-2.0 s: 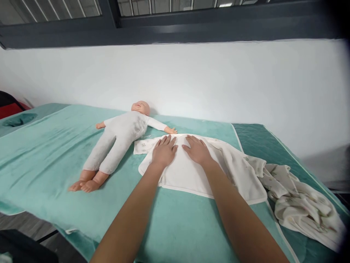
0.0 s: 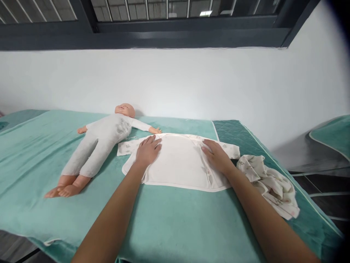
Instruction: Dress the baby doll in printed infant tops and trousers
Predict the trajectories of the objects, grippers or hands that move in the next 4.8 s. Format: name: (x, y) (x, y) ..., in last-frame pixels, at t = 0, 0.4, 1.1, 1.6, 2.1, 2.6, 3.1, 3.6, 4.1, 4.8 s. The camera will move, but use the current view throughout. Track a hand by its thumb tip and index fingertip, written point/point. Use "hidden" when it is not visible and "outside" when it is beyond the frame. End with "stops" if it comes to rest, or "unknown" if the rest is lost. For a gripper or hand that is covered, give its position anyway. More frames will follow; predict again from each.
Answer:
baby doll with white cloth body: (105, 132) (105, 132) (105, 132) (105, 132) (105, 132) (105, 132) (105, 132) (105, 132) (106, 136) (182, 148)
printed infant top: (180, 162) (179, 163) (181, 163) (183, 164) (183, 164) (183, 165) (175, 159) (171, 167) stops
left hand: (160, 145)/(161, 140) (159, 144)/(161, 138) (175, 148)/(177, 143) (194, 135)/(193, 135) (200, 140)/(193, 143) (194, 137)/(192, 139) (215, 185)/(211, 186) (87, 148)/(90, 147) (90, 133)/(101, 142) (169, 153)/(171, 151)
right hand: (203, 148)/(202, 142) (205, 138)/(206, 140) (205, 138)/(206, 137) (209, 140)/(211, 139) (204, 142)/(198, 136) (203, 141)/(199, 135) (201, 144)/(198, 138) (147, 127)/(149, 123) (117, 114)/(127, 116) (181, 121)/(188, 120)

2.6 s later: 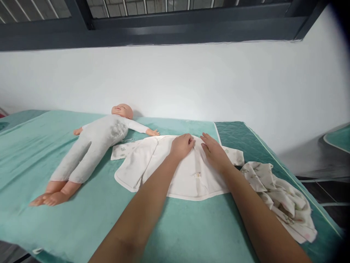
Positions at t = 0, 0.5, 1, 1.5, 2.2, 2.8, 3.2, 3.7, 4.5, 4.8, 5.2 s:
baby doll with white cloth body: (100, 134) (100, 134) (100, 134) (101, 138) (179, 153) (179, 159) (180, 161) (188, 165) (187, 165) (188, 159) (187, 157)
printed infant top: (182, 169) (173, 163) (168, 172) (168, 172) (168, 172) (155, 175) (156, 170) (158, 168) (157, 168) (157, 164) (153, 165)
left hand: (193, 140)/(191, 143) (214, 198)/(210, 198) (73, 154)/(79, 152) (81, 136)/(94, 145) (162, 160)/(167, 156) (150, 154)/(154, 155) (147, 148)/(146, 150) (131, 143)/(131, 147) (139, 145)/(141, 144) (138, 146)/(136, 148) (145, 144)/(144, 146)
right hand: (202, 145)/(199, 138) (201, 148)/(198, 141) (142, 130)/(145, 125) (112, 115)/(124, 117) (179, 123)/(187, 122) (152, 135)/(154, 129) (147, 140)/(152, 135) (153, 146)/(158, 141) (153, 137)/(155, 134) (206, 134)/(203, 136) (210, 139)/(206, 141)

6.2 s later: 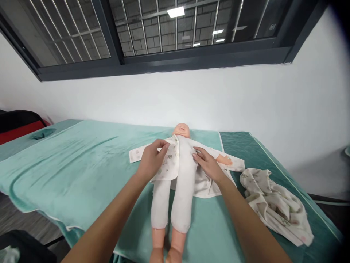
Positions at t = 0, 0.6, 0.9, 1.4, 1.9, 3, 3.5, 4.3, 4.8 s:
baby doll with white cloth body: (180, 164) (181, 165) (183, 165) (182, 166) (182, 165) (177, 170) (177, 171) (178, 165) (175, 166)
printed infant top: (170, 161) (171, 165) (167, 147) (169, 160) (167, 145) (202, 174) (198, 167) (193, 157) (180, 157)
left hand: (169, 146)/(171, 146) (185, 139)/(187, 140) (183, 156)/(185, 148) (162, 177)/(161, 186) (183, 152)/(184, 146) (209, 148)/(212, 142) (205, 151)/(207, 147) (197, 139)/(195, 139) (186, 135)/(190, 132)
right hand: (194, 154)/(193, 149) (194, 155)/(193, 150) (194, 155)/(193, 149) (194, 155)/(193, 149) (191, 155)/(190, 147) (207, 155)/(205, 156) unknown

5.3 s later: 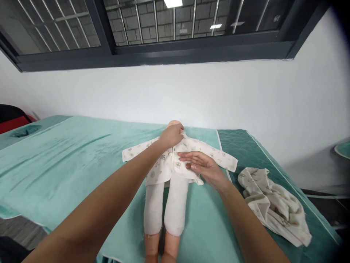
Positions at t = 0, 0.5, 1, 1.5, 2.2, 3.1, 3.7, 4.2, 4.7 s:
printed infant top: (174, 159) (173, 157) (172, 158) (171, 157) (172, 158) (168, 160) (166, 160) (167, 159) (171, 158)
left hand: (182, 136)/(184, 131) (166, 134)/(167, 133) (166, 147)/(167, 139) (145, 170)/(148, 164) (146, 187)/(145, 192) (144, 188)/(144, 193) (144, 188)/(145, 191) (142, 187)/(144, 188) (148, 158)/(154, 158)
right hand: (192, 165)/(185, 157) (197, 156)/(193, 150) (173, 143)/(172, 135) (197, 163)/(196, 154) (196, 184)/(195, 179) (190, 172)/(191, 155) (162, 145)/(166, 135) (182, 143)/(182, 136) (195, 158)/(194, 159)

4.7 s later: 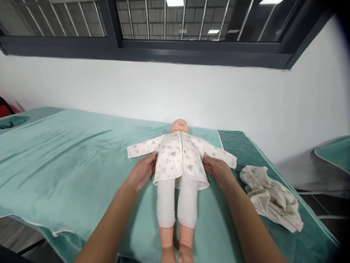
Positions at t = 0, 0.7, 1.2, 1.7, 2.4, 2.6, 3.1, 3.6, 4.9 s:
baby doll with white cloth body: (179, 164) (183, 153) (183, 154) (180, 155) stops
printed infant top: (180, 154) (184, 146) (184, 147) (183, 147) (184, 150) (183, 148) (183, 148) (185, 147) (157, 150)
left hand: (158, 153)/(163, 154) (169, 140)/(172, 139) (161, 137)/(166, 139) (141, 137)/(142, 135) (137, 139)/(134, 135) (135, 141)/(128, 136) (156, 171)/(157, 163) (160, 172)/(162, 171) (146, 155)/(141, 154)
right hand: (202, 155)/(201, 156) (200, 146)/(197, 144) (204, 145)/(200, 144) (210, 147)/(211, 146) unknown

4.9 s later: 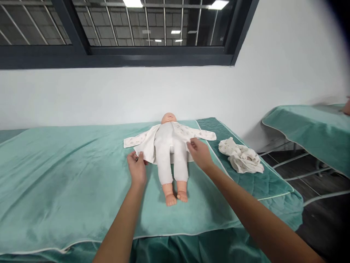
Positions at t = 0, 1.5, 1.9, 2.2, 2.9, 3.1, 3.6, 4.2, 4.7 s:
printed infant trousers: (241, 156) (203, 135) (183, 156) (172, 167) (198, 185) (187, 189) (157, 194) (189, 183) (181, 188)
left hand: (141, 152)/(136, 152) (191, 158)/(193, 154) (175, 132)/(179, 136) (190, 120)/(194, 118) unknown
right hand: (190, 143)/(190, 145) (242, 109)/(236, 109) (236, 151)/(235, 122) (210, 169)/(176, 160) unknown

